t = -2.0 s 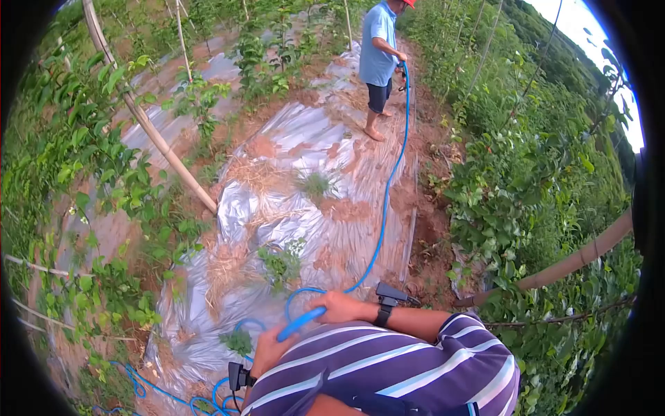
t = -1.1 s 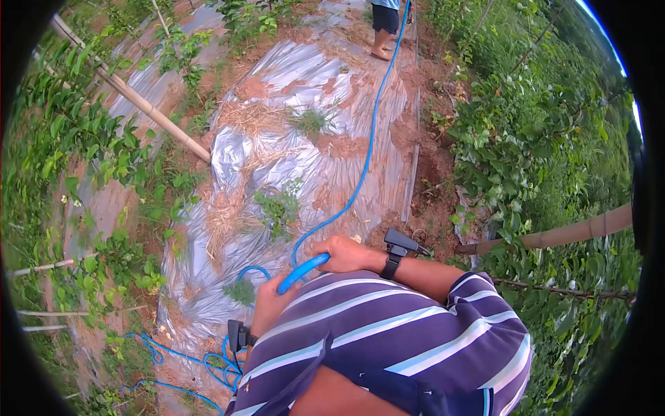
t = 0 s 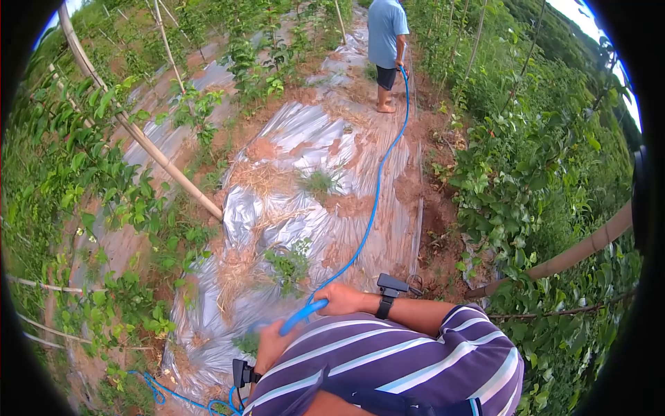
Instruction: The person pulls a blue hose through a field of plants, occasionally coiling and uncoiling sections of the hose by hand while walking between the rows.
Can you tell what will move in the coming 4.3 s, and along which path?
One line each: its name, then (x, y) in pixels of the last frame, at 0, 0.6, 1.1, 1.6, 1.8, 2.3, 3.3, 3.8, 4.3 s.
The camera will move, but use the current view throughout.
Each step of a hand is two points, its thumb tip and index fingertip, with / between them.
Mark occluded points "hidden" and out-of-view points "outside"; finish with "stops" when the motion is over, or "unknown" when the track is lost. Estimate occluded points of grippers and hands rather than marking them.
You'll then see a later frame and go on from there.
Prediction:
blue hose: (302, 314) (299, 319) (300, 320) (301, 321) (301, 321) (303, 322) (300, 324) (312, 316) (319, 294)
left hand: (298, 328)/(291, 334) (294, 334)/(288, 337) (295, 334)/(288, 338) (297, 335)/(291, 337) (298, 336)/(292, 338) (299, 336)/(292, 340) (296, 340)/(293, 336) (306, 332)/(300, 329) (290, 317)/(281, 316)
right hand: (322, 310)/(319, 306) (316, 315)/(320, 311) (318, 316)/(316, 312) (319, 317)/(318, 313) (320, 318)/(319, 314) (321, 319)/(318, 314) (317, 319)/(317, 315) (332, 308)/(332, 305) (372, 269)/(371, 265)

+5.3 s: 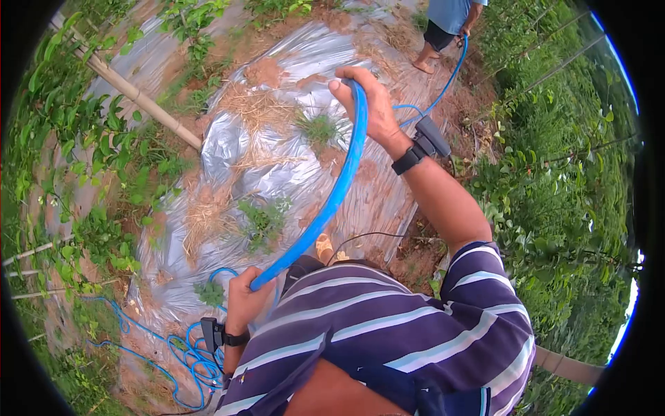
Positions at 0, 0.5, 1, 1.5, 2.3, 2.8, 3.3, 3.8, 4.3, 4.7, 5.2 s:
blue hose: (335, 200) (306, 193) (330, 183) (320, 190) (341, 190) (348, 193) (314, 211) (317, 212) stops
left hand: (273, 279)/(267, 281) (299, 222)/(286, 228) (334, 195)/(326, 199) (317, 205)/(309, 205) (340, 204)/(328, 209) (345, 209)/(335, 213) (312, 226)/(302, 228) (314, 223)/(303, 224) (320, 224)/(310, 223) (316, 223)/(305, 223) (315, 225)/(304, 225)
right hand: (333, 87)/(341, 76) (327, 172)/(330, 167) (345, 176)/(344, 173) (342, 190)/(343, 184) (361, 194)/(356, 187) (367, 195)/(366, 188) (331, 215)/(331, 209) (332, 217)/(326, 210) (335, 220)/(331, 212) stops

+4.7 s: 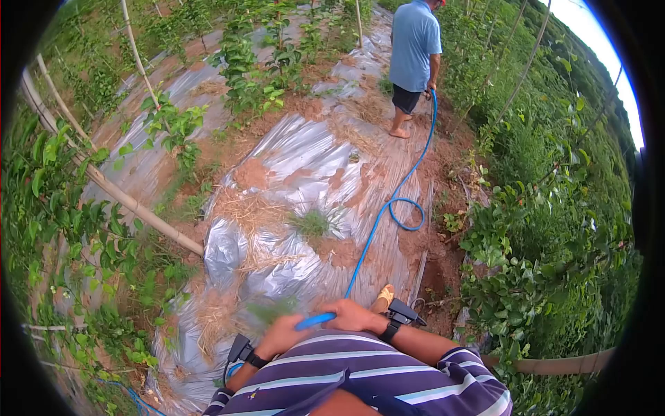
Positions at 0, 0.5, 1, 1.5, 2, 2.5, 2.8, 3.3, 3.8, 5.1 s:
right hand: (325, 326)/(325, 320) (326, 325)/(328, 320) (322, 328)/(323, 322) (321, 327)/(321, 322) (322, 328)/(323, 323) (324, 328)/(326, 322) (326, 327)/(327, 322) (325, 326)/(326, 322) (324, 325)/(325, 319) (327, 312)/(327, 309)

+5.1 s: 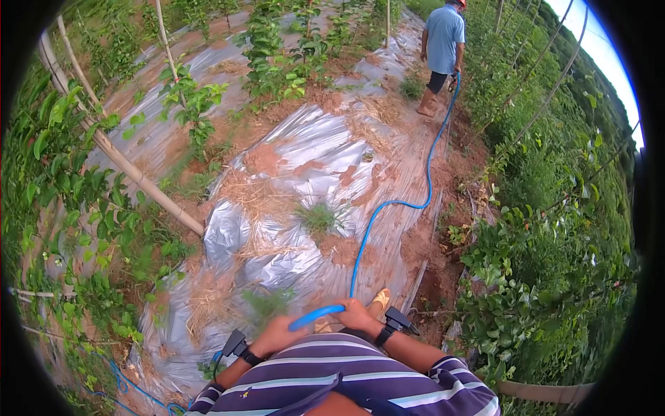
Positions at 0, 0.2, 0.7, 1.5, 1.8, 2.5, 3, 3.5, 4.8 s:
blue hose: (316, 314) (311, 318) (276, 339) (328, 341) (321, 324) (297, 307) (319, 283) stops
left hand: (309, 331)/(305, 325) (303, 333)/(298, 331) (277, 354)/(272, 354) (337, 354)/(329, 358) (327, 335)/(318, 332) (307, 313)/(299, 316) (320, 296)/(309, 301) stops
right hand: (330, 312)/(330, 309) (326, 314)/(326, 309) (285, 338)/(281, 333) (333, 334)/(332, 332) (331, 320)/(327, 316) (420, 267)/(422, 270) (428, 335)/(421, 336) (424, 342)/(419, 346) (427, 279)/(426, 277)

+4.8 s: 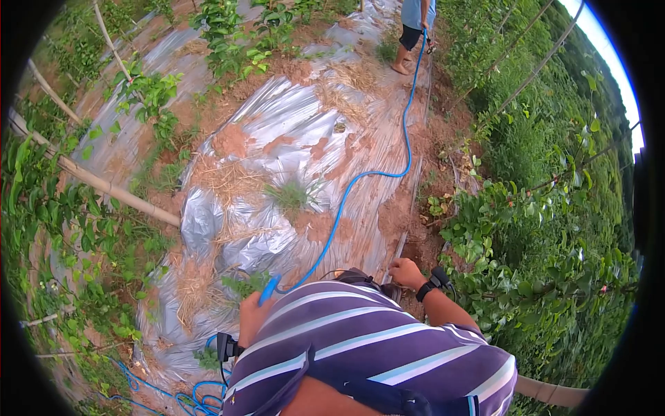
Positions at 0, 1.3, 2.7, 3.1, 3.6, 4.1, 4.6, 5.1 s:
blue hose: (269, 289) (248, 295) (272, 253) (257, 255) (255, 244) (250, 250) (252, 257) (262, 260)
left hand: (272, 299)/(266, 304) (262, 310)/(254, 314) (256, 301)/(254, 311) (262, 310)/(261, 320) stops
right hand: (392, 270)/(391, 267) (255, 291)/(254, 282) (321, 245)/(324, 241) (295, 245)/(298, 244) (286, 228)/(288, 227) (287, 239)/(289, 238) (293, 249)/(296, 247) (307, 270)/(309, 270)

